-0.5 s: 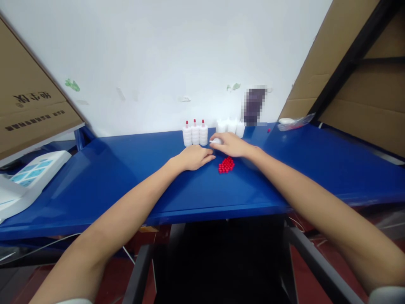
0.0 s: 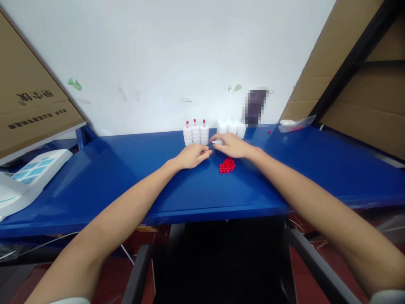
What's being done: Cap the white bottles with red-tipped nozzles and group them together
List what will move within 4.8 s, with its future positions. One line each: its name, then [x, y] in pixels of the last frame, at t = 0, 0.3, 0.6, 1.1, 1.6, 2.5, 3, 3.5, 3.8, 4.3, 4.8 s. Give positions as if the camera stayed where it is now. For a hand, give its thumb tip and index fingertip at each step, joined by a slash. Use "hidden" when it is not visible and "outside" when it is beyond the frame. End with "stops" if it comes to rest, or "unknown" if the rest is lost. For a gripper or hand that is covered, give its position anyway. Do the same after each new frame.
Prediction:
white nozzle cap with red tip: [218, 143] [216, 145] [215, 147] [215, 147] hidden hidden hidden [220, 139] [221, 137] [219, 138] [221, 133]
left hand: [212, 153]/[201, 159] [213, 144]/[203, 153] [212, 146]/[205, 155] [211, 145]/[201, 154] [211, 148]/[208, 155] [214, 152]/[203, 158] [215, 155]/[203, 160] [216, 155]/[204, 160] stops
right hand: [215, 146]/[209, 143] [213, 150]/[211, 152] [213, 153]/[209, 152] [213, 153]/[211, 151] [208, 145]/[212, 152] [213, 137]/[218, 145] [211, 137]/[219, 145] [216, 143]/[215, 141] [212, 141]/[215, 139] [215, 144]/[218, 142] [214, 139]/[216, 137]

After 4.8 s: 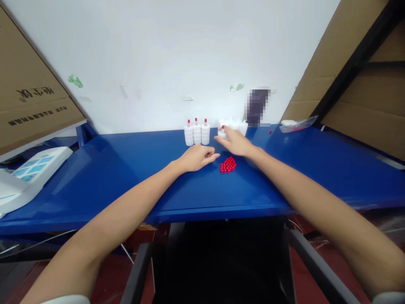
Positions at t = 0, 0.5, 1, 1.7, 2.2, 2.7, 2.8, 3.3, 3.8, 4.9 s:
white nozzle cap with red tip: [222, 133] [218, 138] [212, 145] [217, 150] stops
left hand: [219, 156]/[206, 161] [218, 155]/[206, 160] [218, 156]/[206, 161] [218, 153]/[209, 158] [214, 147]/[209, 150] [213, 147]/[210, 149] [213, 148]/[210, 150] [215, 149]/[207, 153] stops
right hand: [215, 138]/[216, 136] [212, 141]/[217, 142] [212, 147]/[212, 143] [219, 125]/[223, 142] [210, 139]/[219, 149] [206, 147]/[220, 155] [206, 147]/[219, 155] [219, 139]/[227, 149] [222, 131]/[221, 142] [222, 125]/[222, 143]

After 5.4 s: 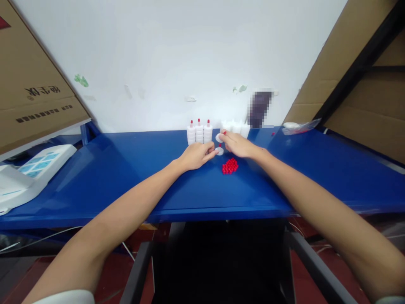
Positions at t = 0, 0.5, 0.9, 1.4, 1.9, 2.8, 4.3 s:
white nozzle cap with red tip: [220, 138] [219, 147] [220, 147] hidden hidden hidden hidden
left hand: [217, 153]/[209, 156] [217, 153]/[210, 156] [217, 153]/[210, 157] [221, 153]/[212, 157] [220, 150]/[210, 154] [219, 148]/[212, 150] [217, 147]/[218, 147]
right hand: [219, 134]/[225, 144] [217, 143]/[222, 150] [224, 136]/[228, 145] [221, 139]/[219, 147] [221, 131]/[227, 144] [223, 136]/[222, 145] [212, 146]/[213, 146]

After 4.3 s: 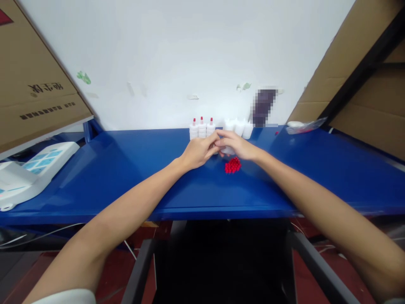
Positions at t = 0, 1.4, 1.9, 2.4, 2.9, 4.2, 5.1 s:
white nozzle cap with red tip: [227, 149] [226, 134] [221, 132] [218, 136] [214, 141] stops
left hand: [219, 146]/[220, 146] [211, 137]/[205, 145] [211, 135]/[205, 148] [209, 135]/[204, 146] [208, 141]/[212, 139] [210, 132]/[209, 139] [219, 141]/[215, 141]
right hand: [215, 145]/[216, 145] [223, 128]/[221, 141] [217, 130]/[219, 133] [216, 133]/[220, 144] [214, 139]/[213, 144] [219, 142]/[218, 144] [222, 134]/[225, 134]

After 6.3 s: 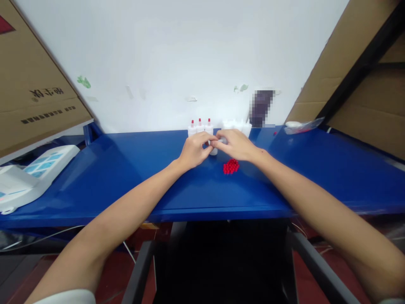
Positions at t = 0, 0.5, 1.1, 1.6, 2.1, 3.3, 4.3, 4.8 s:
white nozzle cap with red tip: [222, 140] [219, 139] [214, 137] [215, 133] [214, 136] [214, 138] stops
left hand: [211, 144]/[217, 142] [214, 150]/[220, 146] [214, 141]/[215, 139] [212, 135]/[208, 136] [220, 158]/[216, 161] [219, 167]/[223, 166] [222, 168]/[224, 166] [223, 168]/[225, 166]
right hand: [211, 143]/[218, 147] [215, 146]/[219, 150] [210, 140]/[213, 143] [211, 140]/[210, 131] [212, 140]/[213, 139] [213, 142]/[214, 140] [214, 137]/[214, 140] [215, 135]/[227, 146]

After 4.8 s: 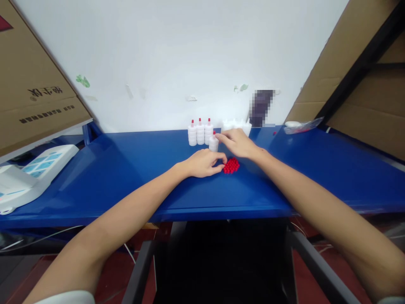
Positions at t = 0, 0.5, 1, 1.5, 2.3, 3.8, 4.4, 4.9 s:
white nozzle cap with red tip: [213, 152] [213, 152] [213, 152] [213, 152] [213, 152] [204, 150] [194, 147] [193, 147]
white nozzle cap with red tip: [213, 148] [213, 148] [213, 148] [213, 148] [213, 148] [203, 145] [193, 142] [192, 142]
white nozzle cap with red tip: [213, 144] [213, 144] [213, 144] [213, 144] [213, 144] [203, 139] [193, 136] [191, 135]
white nozzle cap with red tip: [214, 139] [214, 139] [214, 139] [214, 139] [214, 139] [203, 134] [193, 131] [191, 130]
left hand: [223, 167]/[225, 166] [220, 150]/[222, 149] [217, 144]/[222, 141] [215, 147]/[221, 142] [203, 133]/[203, 141] [206, 140]/[204, 130] [196, 136]/[194, 128] [193, 133]/[191, 123]
right hand: [215, 135]/[227, 146] [223, 123]/[231, 141] [214, 141]/[220, 144] [219, 141]/[221, 142] [219, 126]/[222, 131] [218, 134]/[212, 129] [234, 130]/[234, 120] [231, 136]/[229, 124]

